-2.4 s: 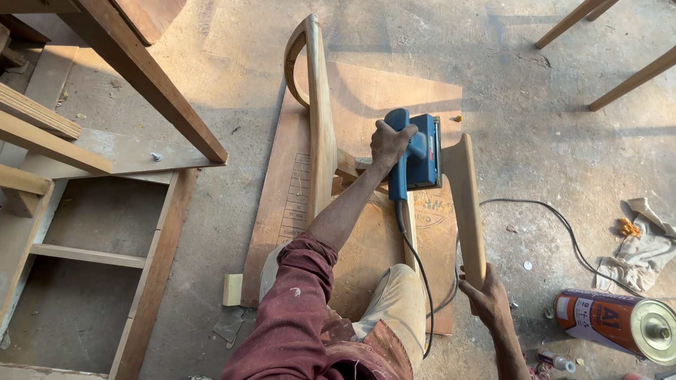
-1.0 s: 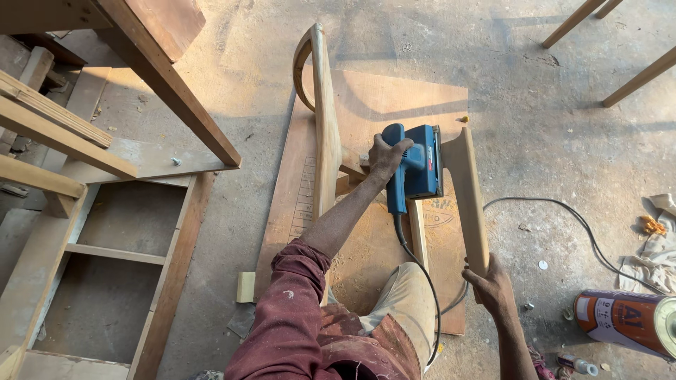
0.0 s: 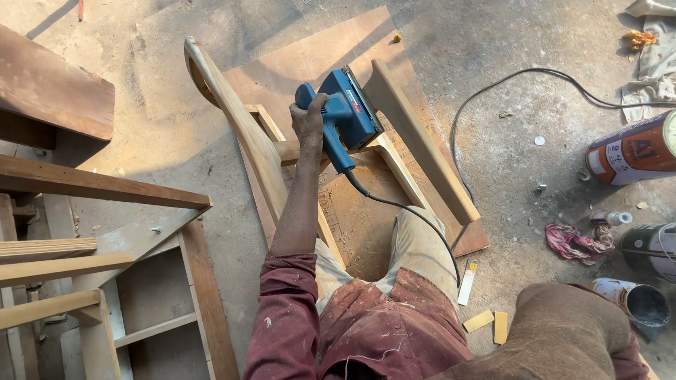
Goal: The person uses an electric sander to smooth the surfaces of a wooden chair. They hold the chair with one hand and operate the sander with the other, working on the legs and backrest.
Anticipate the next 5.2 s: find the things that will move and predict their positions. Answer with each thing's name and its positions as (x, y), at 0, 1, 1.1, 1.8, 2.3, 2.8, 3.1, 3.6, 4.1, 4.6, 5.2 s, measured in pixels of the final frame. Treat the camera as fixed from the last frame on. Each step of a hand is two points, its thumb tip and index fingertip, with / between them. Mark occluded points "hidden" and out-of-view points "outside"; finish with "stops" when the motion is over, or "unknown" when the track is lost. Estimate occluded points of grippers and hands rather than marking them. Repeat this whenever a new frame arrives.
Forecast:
blue electric sander: (340, 114) (331, 112) (333, 111) (335, 112) (347, 121) (350, 113) (337, 108) (318, 111) (311, 132) (306, 129) (304, 118)
left hand: (323, 97)/(305, 104) (312, 90)/(299, 102) (313, 89)/(300, 103) (317, 91)/(302, 101) (333, 101)/(315, 107) (335, 90)/(313, 97) (316, 84)/(300, 97) (310, 88)/(282, 101) (316, 107)/(286, 114) (293, 158)/(266, 153) (298, 195)/(258, 189)
right hand: (468, 296)/(438, 254) (431, 201)/(448, 176) (433, 201)/(447, 177) (434, 200)/(447, 179) (435, 201)/(449, 178) (435, 203)/(447, 178) (435, 205)/(447, 180) (432, 200)/(445, 180) (342, 189)/(354, 136) (291, 135)/(312, 93) (298, 129)/(307, 75)

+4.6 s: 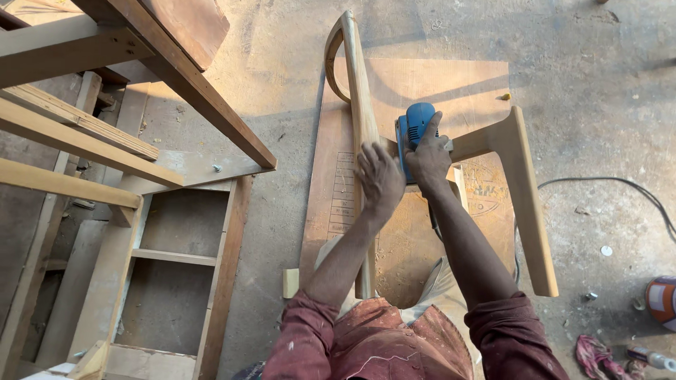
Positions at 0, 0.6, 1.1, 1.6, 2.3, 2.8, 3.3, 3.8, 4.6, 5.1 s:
blue electric sander: (419, 140) (420, 129) (416, 130) (417, 130) (437, 121) (442, 124) (431, 116) (438, 120) (421, 140) (434, 158)
left hand: (397, 161)/(375, 145) (384, 196)/(351, 174) (379, 188)/(352, 173) (381, 186)/(353, 171) (376, 189)/(348, 174) (374, 188)/(346, 173) (375, 188)/(348, 173) (375, 186)/(347, 171) (384, 190)/(357, 182) (389, 216)/(365, 207)
right hand: (403, 139)/(443, 111) (409, 136)/(445, 93) (404, 133)/(440, 94) (401, 122)/(435, 96) (423, 122)/(451, 83) (425, 126)/(452, 87) (413, 118)/(438, 75) (420, 122)/(447, 79) (411, 141)/(431, 101) (426, 158)/(444, 111)

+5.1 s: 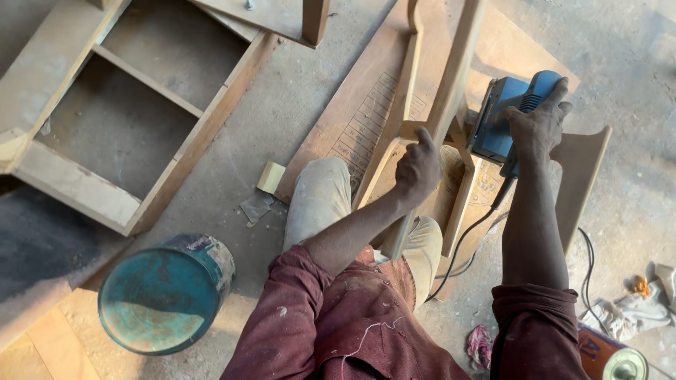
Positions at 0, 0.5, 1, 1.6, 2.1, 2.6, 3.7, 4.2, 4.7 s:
blue electric sander: (512, 121) (506, 131) (502, 113) (510, 125) (509, 106) (514, 114) (518, 113) (504, 98) (516, 115)
left hand: (433, 154)/(416, 130) (430, 175)/(411, 139) (431, 179)/(410, 141) (434, 177)/(411, 138) (434, 178)/(410, 140) stops
right hand: (505, 116)/(567, 78) (501, 131)/(555, 94) (495, 115)/(553, 75) (502, 127)/(570, 82) (498, 103)/(565, 54) (501, 116)/(570, 65) (514, 107)/(581, 64) (496, 93)/(558, 43) (510, 110)/(579, 67)

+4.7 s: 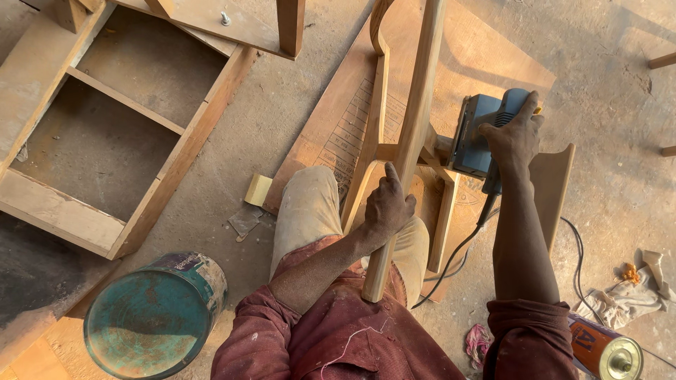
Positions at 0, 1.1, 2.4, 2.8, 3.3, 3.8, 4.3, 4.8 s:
blue electric sander: (486, 135) (471, 129) (472, 111) (467, 125) (468, 112) (457, 147) (466, 117) (464, 122)
left hand: (410, 197)/(382, 163) (425, 106)/(401, 105) (408, 103)/(400, 108) (407, 101)/(400, 109) (409, 102)/(399, 109) (406, 100)/(398, 108) (407, 103)/(398, 116) (407, 101)/(398, 114)
right hand: (480, 130)/(539, 90) (464, 129)/(517, 88) (480, 104)/(514, 83) (477, 116)/(506, 102) (480, 105)/(506, 94) (466, 140)/(499, 123) (474, 109)/(500, 102) (473, 117)/(503, 105)

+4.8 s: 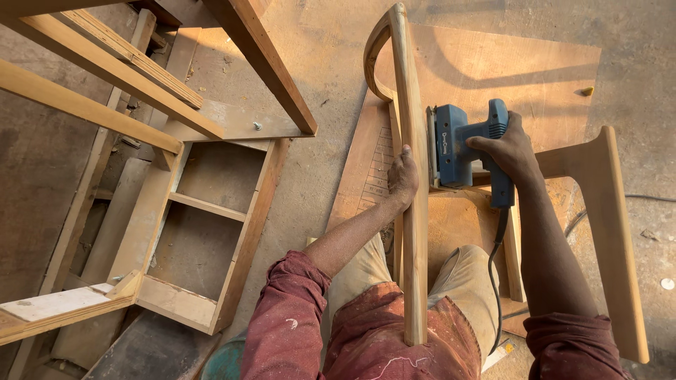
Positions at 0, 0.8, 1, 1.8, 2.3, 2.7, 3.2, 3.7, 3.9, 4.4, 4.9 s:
blue electric sander: (467, 148) (466, 154) (468, 174) (498, 198) (468, 162) (459, 158) (455, 163) (441, 106) (443, 132) (451, 253) (447, 265)
left hand: (405, 147)/(407, 157) (408, 156)/(415, 169) (408, 154)/(420, 167) (399, 144)/(397, 157) (399, 145)/(400, 162) (396, 146)/(401, 158) (386, 146)/(392, 151) (395, 143)/(402, 153) (378, 149)/(394, 151) (404, 246)/(424, 252) (402, 246)/(425, 249)
right hand: (471, 142)/(504, 117) (468, 149)/(490, 129) (474, 171)/(493, 143) (524, 203)/(512, 192) (480, 151)/(500, 134) (463, 152)/(492, 120) (458, 165)/(486, 114) (443, 101)/(472, 64) (446, 128)/(475, 88) (456, 266)/(485, 210) (456, 286)/(485, 219)

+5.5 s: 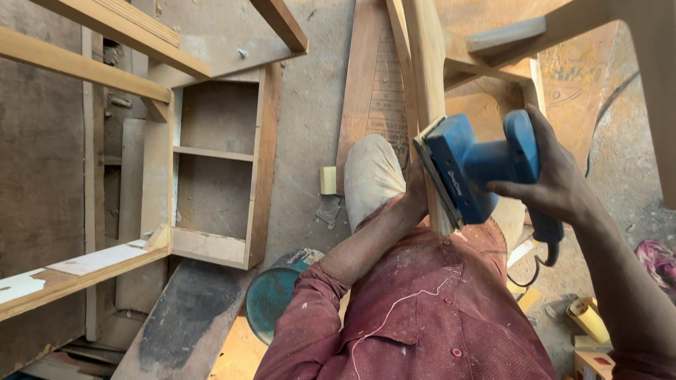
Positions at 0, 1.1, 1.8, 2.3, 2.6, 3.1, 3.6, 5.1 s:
blue electric sander: (477, 169) (462, 121) (452, 156) (438, 32) (428, 68) (436, 184) (423, 134) (479, 93)
left hand: (425, 149)/(450, 153) (423, 146)/(447, 148) (425, 148)/(457, 148) (432, 153)/(464, 158) (441, 166)/(470, 172) (449, 192)/(457, 180) (429, 174)/(458, 177) (412, 183)/(418, 177)
right hand: (493, 191)/(531, 106) (469, 140)/(506, 51) (460, 185)/(486, 97) (439, 51)/outside (425, 83)/outside (427, 210)/(406, 146) (421, 160)/(415, 87) (484, 115)/(525, 29)

